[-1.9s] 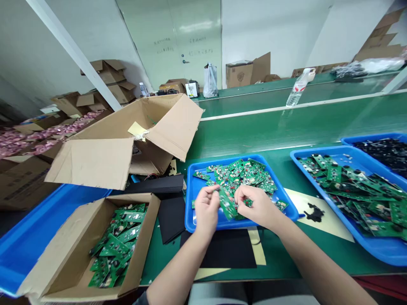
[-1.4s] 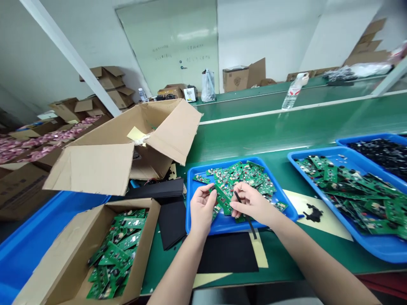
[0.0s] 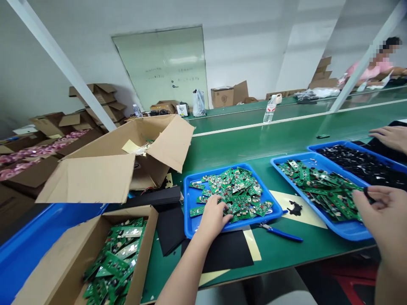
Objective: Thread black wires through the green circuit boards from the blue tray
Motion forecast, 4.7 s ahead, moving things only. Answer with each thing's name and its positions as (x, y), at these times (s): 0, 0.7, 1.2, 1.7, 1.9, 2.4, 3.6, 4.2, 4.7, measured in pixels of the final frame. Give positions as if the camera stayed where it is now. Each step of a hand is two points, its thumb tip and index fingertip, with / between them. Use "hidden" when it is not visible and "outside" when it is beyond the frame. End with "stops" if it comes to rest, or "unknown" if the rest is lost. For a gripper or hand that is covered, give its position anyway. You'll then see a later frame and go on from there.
green circuit board: hidden (216, 198) (217, 199) (211, 200) (201, 197) (213, 202) (213, 202) (217, 206) (218, 208)
thin black wire strip: (368, 195) (224, 167) (222, 171) (224, 172) (226, 191) (227, 212) (234, 203) (232, 204) (230, 205)
left hand: (230, 217)/(228, 212) (219, 201)/(219, 199) (221, 205)/(221, 197) (215, 197)/(211, 202) (204, 189)/(203, 195) (225, 199)/(220, 203) (225, 199)/(219, 204) (222, 196)/(224, 201) (222, 200)/(224, 208)
right hand: (353, 192)/(360, 189) (227, 189)/(229, 168) (226, 195)/(233, 170) (230, 190)/(228, 174) (234, 186)/(230, 185) (227, 199)/(222, 200) (224, 201)/(226, 210) (227, 202)/(229, 209) (227, 204)/(231, 211)

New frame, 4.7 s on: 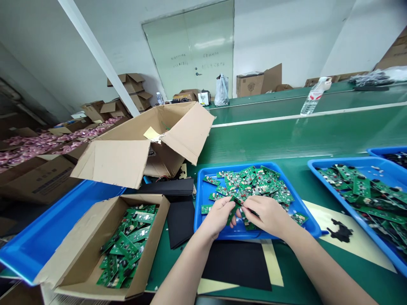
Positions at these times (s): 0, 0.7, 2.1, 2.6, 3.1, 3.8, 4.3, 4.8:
green circuit board: (233, 210) (234, 209) (233, 204) (237, 203) (235, 201) (243, 200) (242, 200) (245, 203)
thin black wire strip: (247, 209) (247, 208) (246, 195) (248, 192) (247, 194) (256, 215) (266, 224) (265, 224)
left hand: (239, 202)/(240, 212) (239, 198)/(238, 214) (235, 196)/(239, 210) (244, 207)/(246, 196) (242, 205)/(243, 194) (238, 204)/(242, 191) (243, 207)/(241, 192) (247, 212)/(246, 197)
right hand: (244, 208)/(249, 217) (244, 206)/(247, 215) (259, 191)/(256, 192) (247, 196)/(248, 203) (248, 203)/(242, 204) (249, 206)/(239, 191) (248, 204)/(240, 191) (245, 208)/(238, 191)

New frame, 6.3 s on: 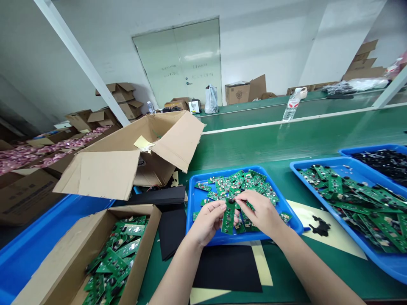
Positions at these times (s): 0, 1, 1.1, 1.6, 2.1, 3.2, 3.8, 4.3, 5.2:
green circuit board: (228, 216) (228, 215) (229, 215) (232, 219) (225, 203) (234, 210) (233, 208) (233, 210) (229, 216)
thin black wire strip: (242, 216) (241, 216) (242, 216) (241, 216) (237, 190) (253, 222) (249, 222) (241, 215) (240, 208)
right hand: (240, 201)/(236, 205) (237, 200)/(236, 206) (239, 199)/(236, 204) (241, 203)/(231, 204) (254, 186)/(251, 177) (237, 212)/(244, 221) (235, 210)/(245, 221) (232, 208)/(240, 216) (234, 210)/(241, 213)

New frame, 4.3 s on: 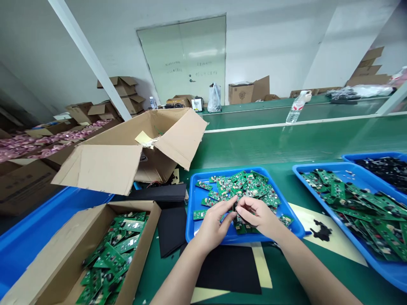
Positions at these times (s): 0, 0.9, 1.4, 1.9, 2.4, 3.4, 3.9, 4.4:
green circuit board: (235, 210) (231, 216) (224, 201) outside hidden hidden hidden hidden
green circuit board: hidden hidden hidden hidden hidden (223, 206) (225, 206) (214, 207)
thin black wire strip: (244, 216) (242, 208) (236, 200) hidden hidden hidden (239, 196) (236, 200)
left hand: (235, 214)/(239, 197) (230, 207)/(232, 202) (222, 193)/(217, 190) (224, 203)/(221, 194) (221, 211)/(226, 202) (224, 200)/(219, 193) (228, 211)/(222, 201) (224, 201)/(221, 202)
right hand: (235, 208)/(242, 216) (236, 210)/(243, 214) (223, 207)/(235, 200) (396, 217)/(405, 223) unknown

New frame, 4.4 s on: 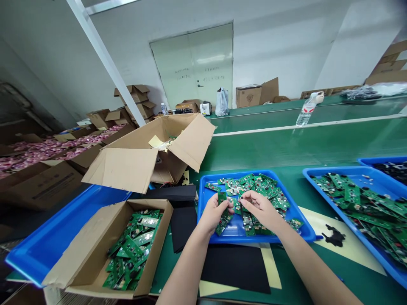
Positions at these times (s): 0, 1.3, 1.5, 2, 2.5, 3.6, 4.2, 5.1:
green circuit board: (223, 206) (226, 208) (227, 208) (225, 214) (231, 214) (234, 214) (235, 210) (237, 206)
thin black wire strip: (245, 200) (246, 200) (245, 206) (253, 207) (245, 209) (248, 205) (242, 203) (242, 197)
left hand: (233, 201)/(231, 202) (238, 204)/(233, 207) (237, 202)/(234, 205) (230, 196)/(233, 200) (236, 204)/(238, 206) (238, 201)/(236, 213) (242, 203)/(237, 218) (242, 207)/(243, 201)
right hand: (241, 202)/(241, 204) (241, 201)/(236, 199) (236, 206)/(238, 214) (245, 206)/(249, 214) (243, 209)/(243, 217) (245, 203)/(244, 208) (246, 207)/(234, 190) (245, 201)/(244, 206)

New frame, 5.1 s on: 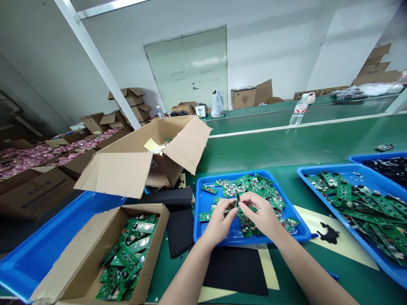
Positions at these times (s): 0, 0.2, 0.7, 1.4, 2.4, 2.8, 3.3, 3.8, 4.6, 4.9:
green circuit board: (233, 208) (233, 207) (232, 204) (235, 207) (236, 210) (235, 210) (238, 214) (235, 219) (236, 208) (238, 208)
thin black wire strip: (238, 199) (237, 200) (228, 202) (231, 203) (236, 203) (233, 201) (238, 203) (238, 207) (230, 205) (232, 205)
left hand: (238, 209)/(240, 202) (238, 208)/(239, 203) (234, 208)/(233, 193) (236, 209)/(233, 200) (238, 213)/(234, 204) (233, 209)/(232, 197) (238, 213)/(239, 207) (241, 213)/(240, 214) (236, 210)/(236, 201) (236, 210)/(236, 202)
right hand: (241, 203)/(240, 207) (240, 204)/(239, 207) (242, 216)/(233, 200) (237, 211)/(243, 220) (237, 207)/(237, 204) (239, 205)/(234, 200) (244, 200)/(238, 200) (245, 204)/(234, 204) (238, 205)/(243, 214) (239, 207)/(243, 214)

